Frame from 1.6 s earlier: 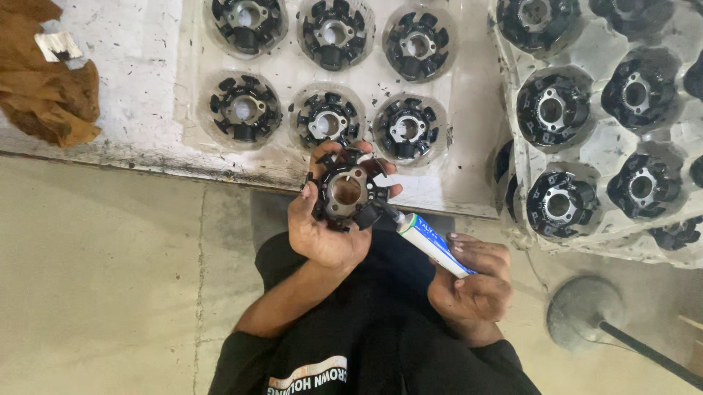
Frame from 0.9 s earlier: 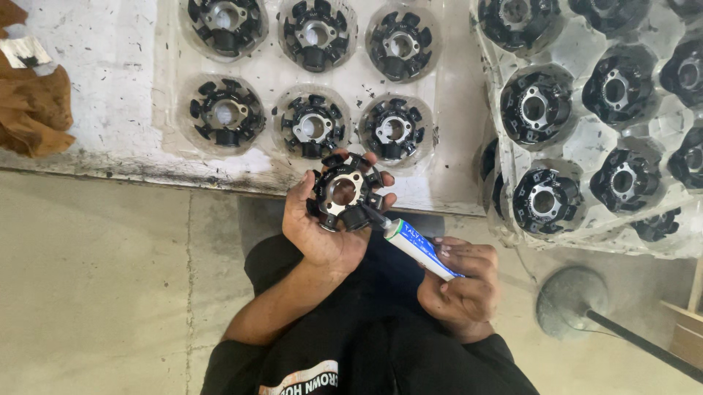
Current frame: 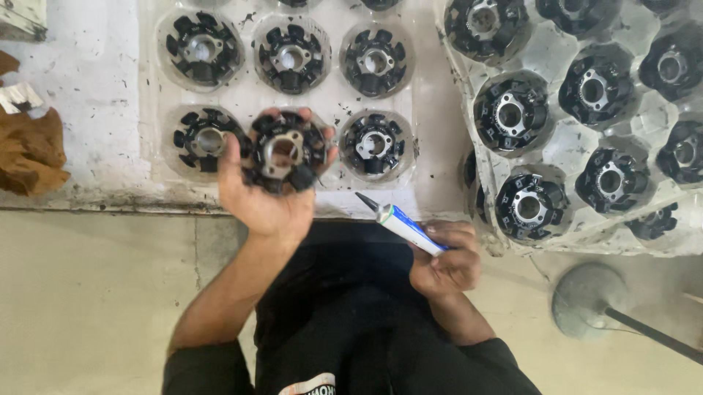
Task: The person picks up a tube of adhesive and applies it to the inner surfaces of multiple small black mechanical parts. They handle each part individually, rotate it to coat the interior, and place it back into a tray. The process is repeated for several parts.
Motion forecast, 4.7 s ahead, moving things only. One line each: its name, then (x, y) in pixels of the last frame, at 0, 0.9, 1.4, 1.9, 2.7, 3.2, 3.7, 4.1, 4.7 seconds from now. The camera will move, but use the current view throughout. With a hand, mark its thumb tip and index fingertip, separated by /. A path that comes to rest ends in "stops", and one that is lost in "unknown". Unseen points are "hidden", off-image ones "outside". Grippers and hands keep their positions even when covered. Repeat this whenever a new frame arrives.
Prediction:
blue and white adhesive tube: (409, 229) (372, 234) (363, 240) (367, 222) (384, 204) (408, 236) (408, 255) stops
black ring-shaped stator part: (282, 151) outside outside stops
black ring-shaped stator part: hidden hidden hidden outside (306, 154) (303, 164) (330, 209) (333, 205) (328, 198)
right hand: (412, 238)/(440, 256) (373, 256)/(394, 260) (367, 262)/(383, 261) (371, 237)/(387, 246) (394, 215)/(411, 230) (412, 250)/(443, 262) (429, 260)/(444, 283) (424, 258)/(437, 285) (425, 255)/(437, 282)

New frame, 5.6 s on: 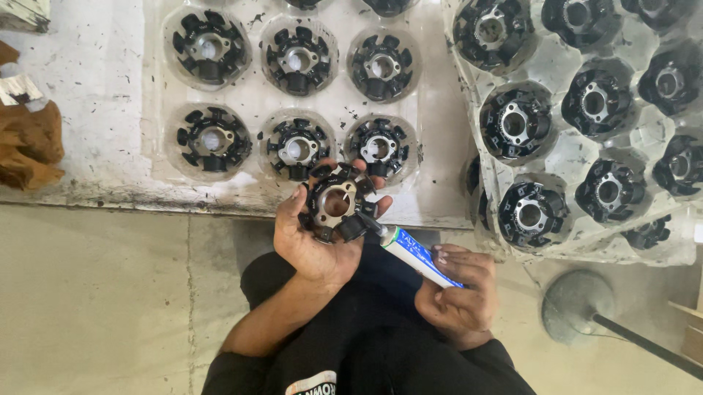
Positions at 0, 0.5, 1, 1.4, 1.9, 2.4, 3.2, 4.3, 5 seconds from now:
blue and white adhesive tube: (416, 256) (415, 254) (430, 245) (405, 206) (401, 210) (402, 205) (408, 194) (63, 162) (58, 165)
black ring-shaped stator part: (337, 202) (339, 199) (318, 177) (317, 12) outside outside stops
left hand: (295, 191)/(331, 163) (297, 182)/(338, 164) (271, 157)/(320, 139) outside unknown
right hand: (433, 259)/(449, 287) (427, 260)/(448, 286) (427, 255)/(456, 276) (401, 224)/(418, 242) (396, 234)/(411, 247) (395, 224)/(411, 241) (406, 209)/(427, 224) (345, 262)/(365, 261) (505, 232)/(543, 252)

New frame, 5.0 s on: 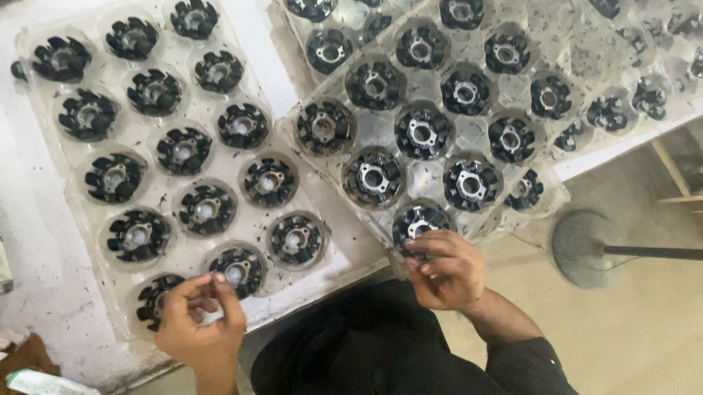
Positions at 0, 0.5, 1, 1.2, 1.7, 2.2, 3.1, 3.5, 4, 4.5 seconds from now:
partly filled clear plastic tray of stators: (456, 101) (455, 101) (441, 121) (441, 120) (434, 129) (427, 124) (577, 46) (593, 52) (586, 61) (581, 35)
full clear plastic tray of stators: (368, 33) (368, 33) (368, 33) (368, 33) (368, 33) (368, 33) (368, 33) (368, 33) (368, 33) (408, 129)
left hand: (221, 275)/(208, 278) (332, 235)/(320, 217) (331, 231)/(312, 219) (331, 230)/(311, 215) (323, 229)/(308, 216) (311, 240)/(293, 233) (473, 146)/(455, 124) (553, 164)/(528, 151) (569, 205)/(547, 185) (388, 288)/(353, 275)
right hand: (408, 254)/(431, 260) (550, 94)/(572, 82) (522, 111)/(537, 99) (532, 95)/(550, 83) (559, 126)/(560, 149) (570, 76)/(564, 102) outside outside outside (458, 276)/(456, 253)

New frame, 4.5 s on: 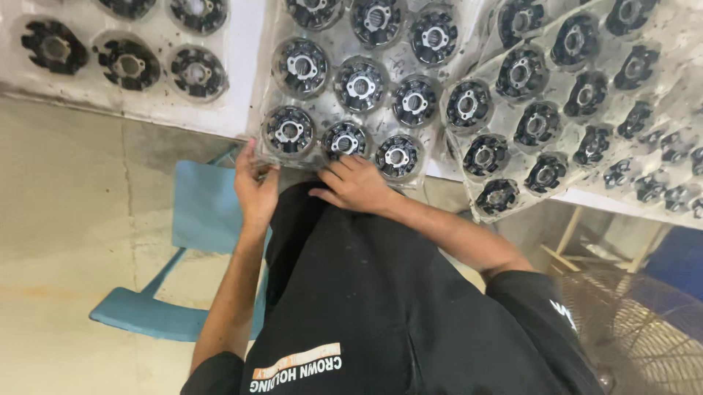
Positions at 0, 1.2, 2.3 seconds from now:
full clear plastic tray of stators: (368, 49) (373, 13) (374, 3)
full clear plastic tray of stators: (123, 11) hidden outside
left hand: (271, 165)/(249, 137) (275, 150)/(271, 137) (136, 90)/(126, 81)
right hand: (316, 190)/(325, 174) (322, 152)/(330, 152) outside

